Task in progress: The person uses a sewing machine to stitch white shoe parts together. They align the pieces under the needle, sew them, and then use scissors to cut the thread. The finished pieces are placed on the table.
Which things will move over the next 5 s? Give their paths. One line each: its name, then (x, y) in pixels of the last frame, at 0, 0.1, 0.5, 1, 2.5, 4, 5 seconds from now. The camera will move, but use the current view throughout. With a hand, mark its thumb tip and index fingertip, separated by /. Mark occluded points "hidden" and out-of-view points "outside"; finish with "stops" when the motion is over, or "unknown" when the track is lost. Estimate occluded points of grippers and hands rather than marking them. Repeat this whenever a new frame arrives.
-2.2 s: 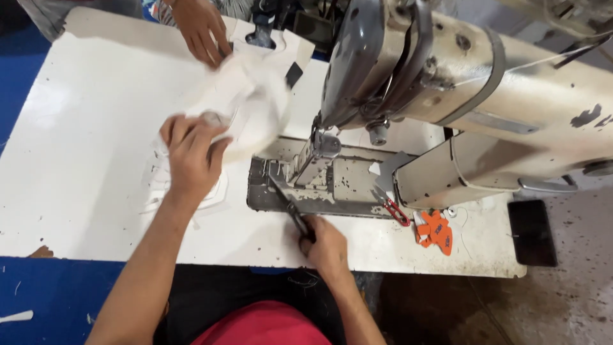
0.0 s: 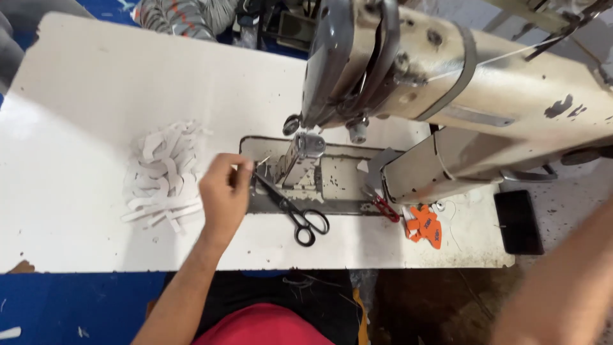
black scissors: (290, 209) (290, 209) (290, 209) (290, 209) (264, 253) (352, 267) (297, 242)
left hand: (249, 160)/(248, 162) (263, 176)/(263, 174) (274, 251)/(284, 241) (289, 217)/(309, 204) (272, 207)/(269, 203) (275, 248)/(282, 252) (270, 202)/(270, 197)

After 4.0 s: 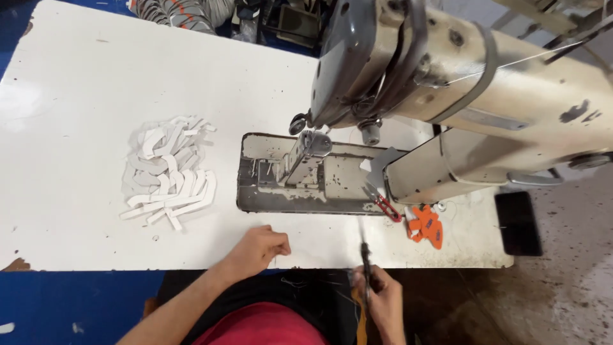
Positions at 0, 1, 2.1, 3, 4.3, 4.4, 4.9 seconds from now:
black scissors: (366, 261) (324, 244) (341, 201) (343, 204) (350, 210) stops
left hand: (279, 242)/(286, 245) (276, 195)/(276, 190) (303, 141)/(300, 134) (303, 142)/(300, 133) (306, 139)/(303, 127) stops
right hand: (358, 274)/(357, 273) (325, 276)/(318, 286) (346, 228)/(349, 221) (346, 229)/(347, 222) (342, 185)/(341, 175) (336, 161)/(336, 152) (323, 140)/(328, 141)

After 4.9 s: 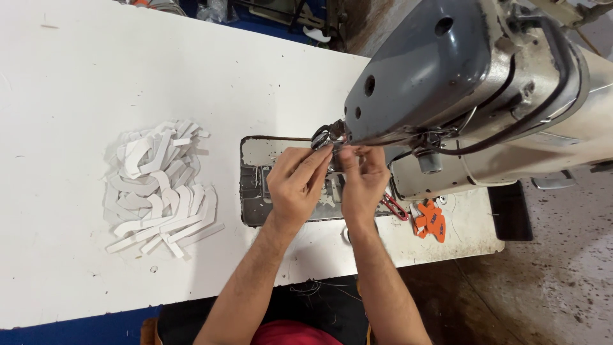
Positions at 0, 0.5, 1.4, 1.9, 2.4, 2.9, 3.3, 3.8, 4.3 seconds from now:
left hand: (328, 155)/(327, 143) (335, 157)/(334, 149) (340, 265)/(336, 242) (328, 256)/(326, 239) (326, 257)/(324, 239) (321, 255)/(318, 236) (321, 256)/(318, 238) (323, 258)/(321, 242) (321, 259)/(319, 244)
right hand: (342, 150)/(347, 150) (421, 224)/(425, 233) (382, 257)/(384, 248) (399, 247)/(393, 241) (340, 193)/(375, 160) (368, 161)/(373, 146) (359, 122)/(361, 116) (389, 155)/(391, 145) (352, 138)/(358, 143)

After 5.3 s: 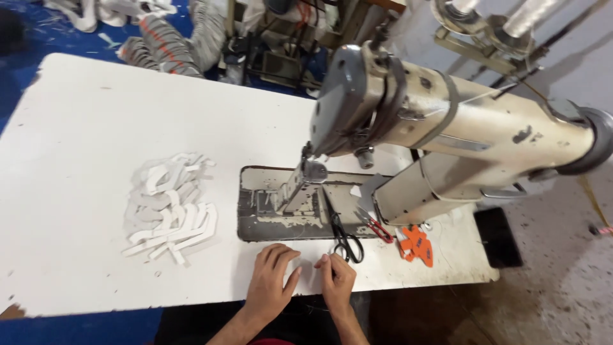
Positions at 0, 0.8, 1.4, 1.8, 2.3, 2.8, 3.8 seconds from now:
left hand: (298, 270)/(295, 253) (211, 234)/(157, 205) (188, 9)/outside (214, 244)/(225, 259) (224, 242)/(231, 259) (228, 242)/(231, 258) (231, 243)/(232, 257)

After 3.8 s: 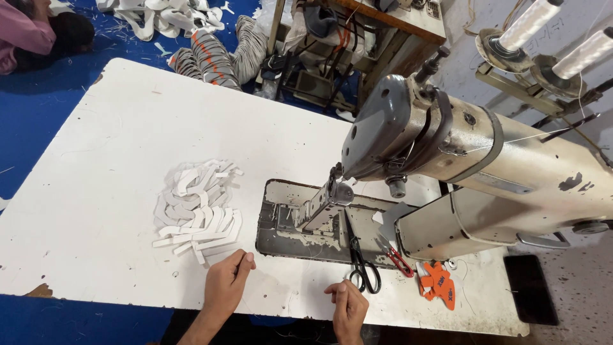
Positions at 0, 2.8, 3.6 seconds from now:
right hand: (342, 281)/(329, 292) (338, 315)/(326, 335) (319, 299)/(315, 310)

